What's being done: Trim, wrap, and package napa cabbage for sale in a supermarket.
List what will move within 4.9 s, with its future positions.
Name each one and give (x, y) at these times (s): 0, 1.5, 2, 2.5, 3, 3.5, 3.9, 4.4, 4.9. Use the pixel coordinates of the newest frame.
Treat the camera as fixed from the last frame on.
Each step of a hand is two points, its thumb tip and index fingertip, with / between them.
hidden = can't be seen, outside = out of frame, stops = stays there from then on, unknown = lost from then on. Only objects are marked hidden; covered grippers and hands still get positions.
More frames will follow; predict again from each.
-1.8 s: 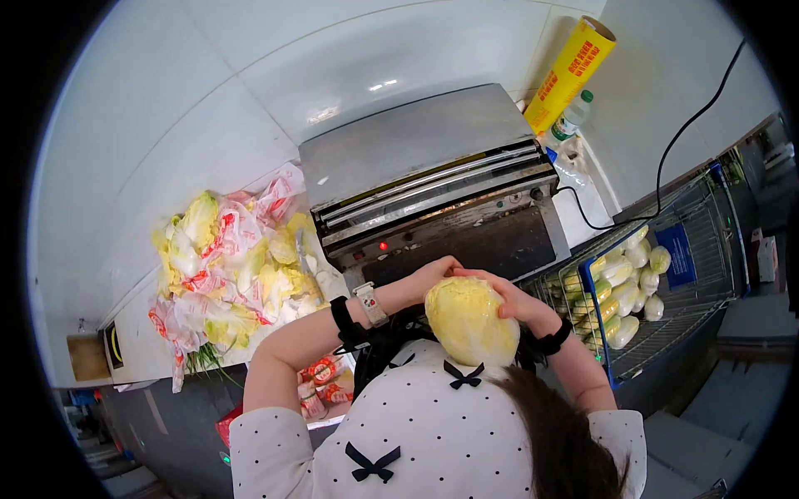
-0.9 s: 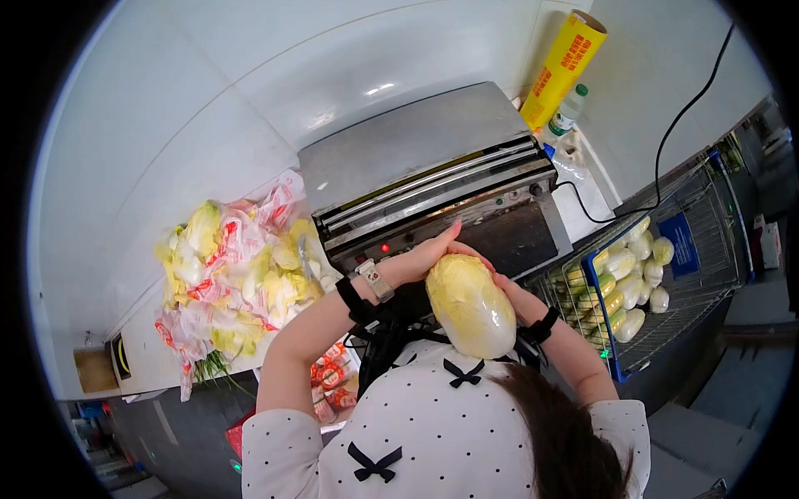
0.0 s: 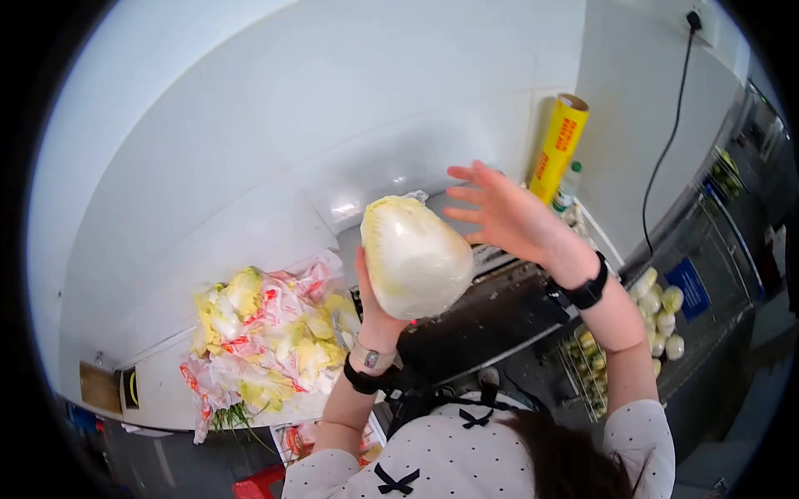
film-wrapped napa cabbage: (415, 259) (295, 357) (306, 357) (301, 356) (297, 345) (330, 323) (335, 322) (358, 323) (384, 352)
left hand: (360, 246)/(404, 223) (260, 381)/(267, 334) (274, 386)/(279, 338) unknown
right hand: (476, 168)/(452, 176) (356, 376)/(357, 368) (342, 352)/(347, 341) (374, 390)/(359, 374) (337, 319)/(343, 297) (334, 272)/(318, 237) (399, 316)/(375, 295) (422, 320)/(392, 291) (394, 279)/(370, 239)

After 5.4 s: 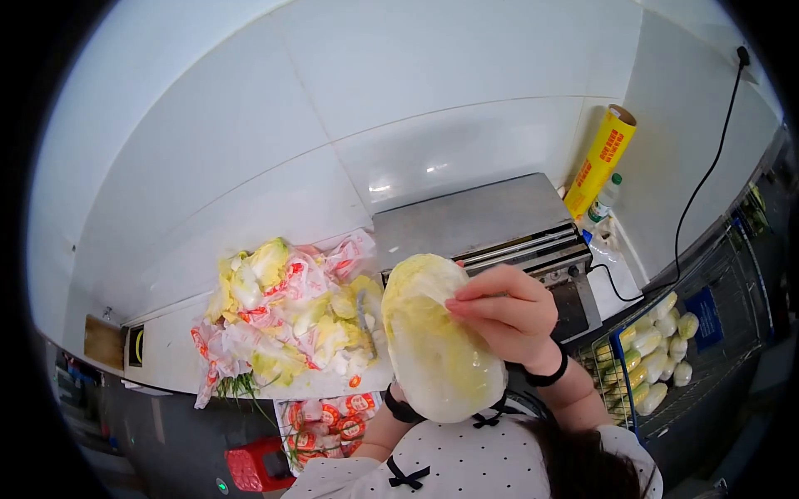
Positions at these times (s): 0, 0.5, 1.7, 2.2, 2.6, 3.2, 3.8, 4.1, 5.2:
film-wrapped napa cabbage: (441, 338) (449, 372) (633, 425) (687, 418) (693, 408) (676, 360) (681, 349) (685, 352) (697, 351)
left hand: (395, 320)/(453, 280) (383, 336)/(476, 306) (656, 396)/(661, 376) (689, 386)/(691, 385) (699, 370)/(700, 380) (681, 328)/(679, 338) (695, 332)/(688, 328) (700, 339)/(687, 332) (673, 298)/(664, 300)
right hand: (455, 314)/(454, 305) (467, 384)/(466, 372) (713, 435)/(706, 420) (722, 409)/(736, 378) (719, 409)/(732, 369) (702, 371)/(702, 358) (699, 363)/(687, 362) (691, 366)/(698, 353) (711, 352)/(698, 357)

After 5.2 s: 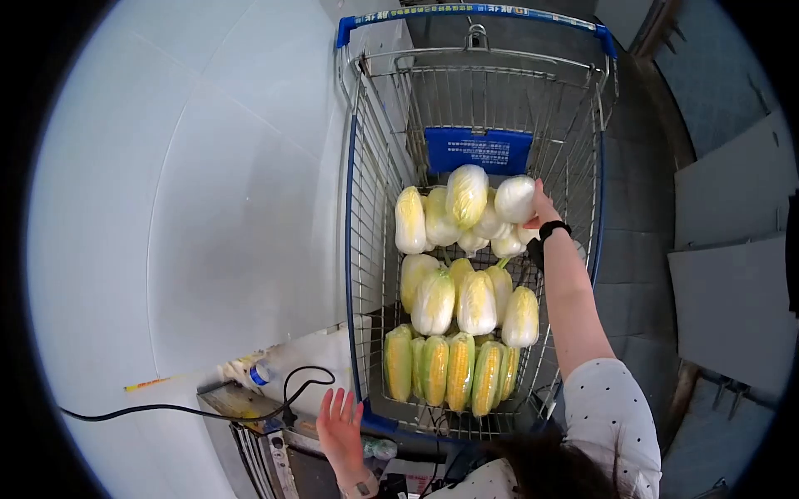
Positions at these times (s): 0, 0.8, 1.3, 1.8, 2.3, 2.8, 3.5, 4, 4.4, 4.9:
pale yellow napa cabbage: hidden hidden hidden (397, 494) (397, 494) (397, 494) (397, 494) (399, 496) outside outside
red-and-white printed cabbage wrapper: hidden hidden hidden (397, 494) (397, 494) (397, 494) (397, 494) (399, 496) outside outside
left hand: (320, 411)/(330, 391) outside outside outside outside outside outside outside outside outside
right hand: (536, 178)/(528, 196) outside outside outside outside outside outside (406, 497)/outside outside outside

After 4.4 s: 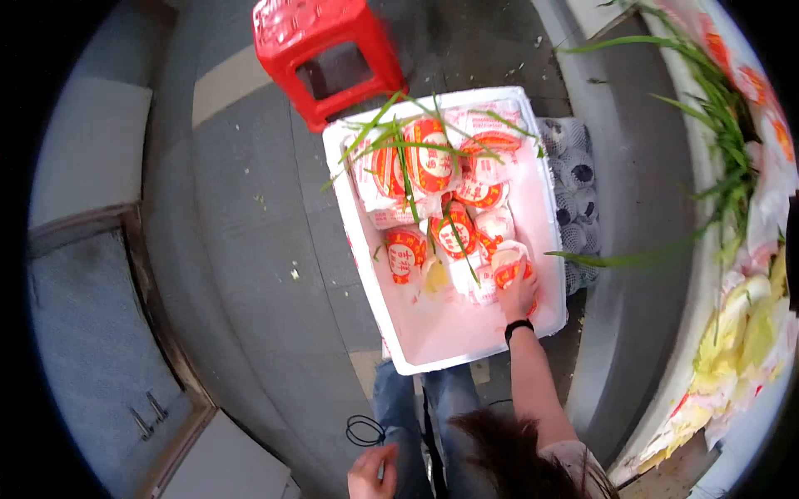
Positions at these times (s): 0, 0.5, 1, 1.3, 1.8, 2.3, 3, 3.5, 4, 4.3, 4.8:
pale yellow napa cabbage: (512, 267) (527, 489) hidden hidden hidden hidden hidden hidden hidden hidden hidden
red-and-white printed cabbage wrapper: (512, 267) (523, 493) hidden hidden hidden hidden hidden hidden hidden hidden hidden
left hand: (391, 462)/(390, 450) outside unknown
right hand: (499, 286)/(525, 256) outside/(589, 480) unknown

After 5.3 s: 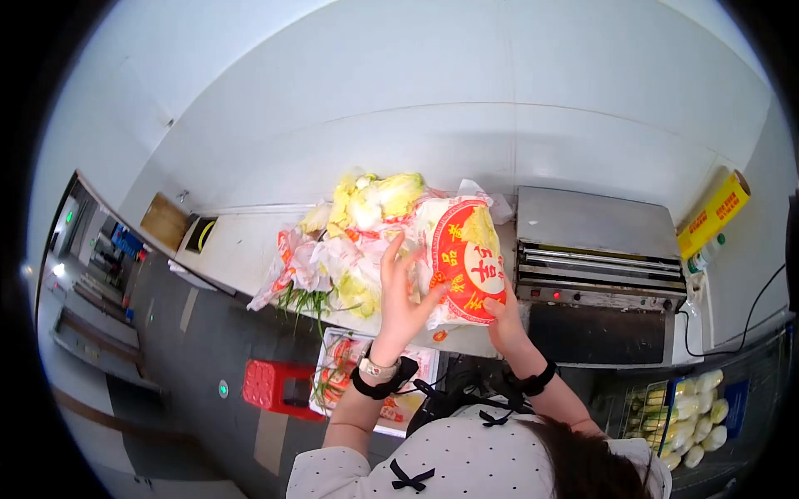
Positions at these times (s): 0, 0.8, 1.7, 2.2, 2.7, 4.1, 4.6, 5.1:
pale yellow napa cabbage: (462, 259) (481, 293) (496, 293) (502, 288) (487, 277) (480, 281) (476, 284) (475, 292)
red-and-white printed cabbage wrapper: (464, 259) (487, 299) (502, 298) (501, 290) (489, 278) (485, 285) (483, 288) (481, 292)
left hand: (444, 285)/(425, 248) (473, 343)/(464, 320) (456, 357)/(449, 357) (424, 313)/(429, 303) (398, 274)/(386, 250) (451, 329)/(446, 320) (432, 309)/(431, 309) (364, 270)/(364, 267)
right hand: (478, 299)/(488, 268) (510, 336)/(505, 295) (534, 318)/(504, 304) (548, 314)/(510, 296) (525, 309)/(499, 287) (510, 317)/(502, 286) (510, 319)/(501, 288) (519, 321)/(494, 296)

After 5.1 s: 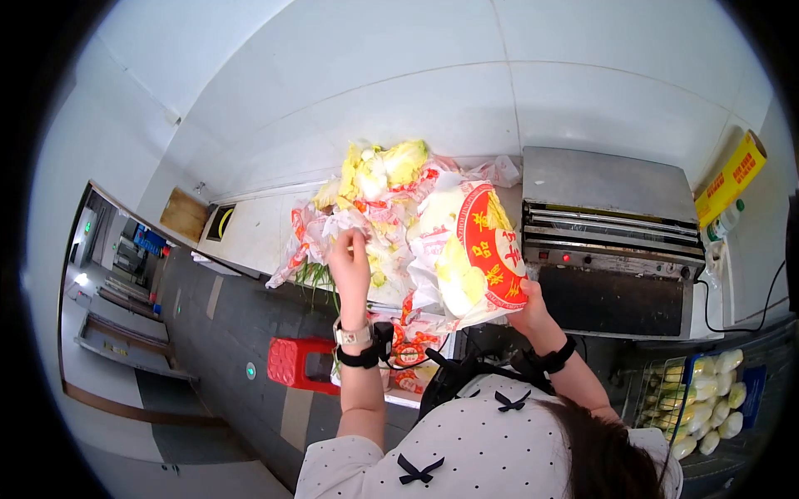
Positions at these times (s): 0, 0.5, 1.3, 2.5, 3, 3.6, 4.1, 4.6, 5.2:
pale yellow napa cabbage: (472, 251) (472, 249) (503, 236) (435, 222) (429, 231) (362, 247) (338, 251) (399, 279) (330, 286)
red-and-white printed cabbage wrapper: (478, 251) (480, 249) (520, 243) (433, 227) (418, 316) (448, 264) (419, 219) (412, 198) (412, 198)
left hand: (360, 234)/(361, 231) (421, 234)/(427, 238) (335, 195)/(337, 192) (398, 232)/(436, 224) (413, 263)/(439, 247) (337, 256)/(359, 233) (315, 260)/(334, 240) (369, 272)/(385, 264) (306, 286)/(345, 263)
right hand: (518, 280)/(494, 256) (516, 272)/(489, 259) (548, 264)/(508, 241) (457, 250)/(449, 238) (411, 307)/(403, 311) (460, 287)/(467, 276) (416, 149)/(433, 128) (352, 256)/(343, 241) (431, 171)/(450, 170)

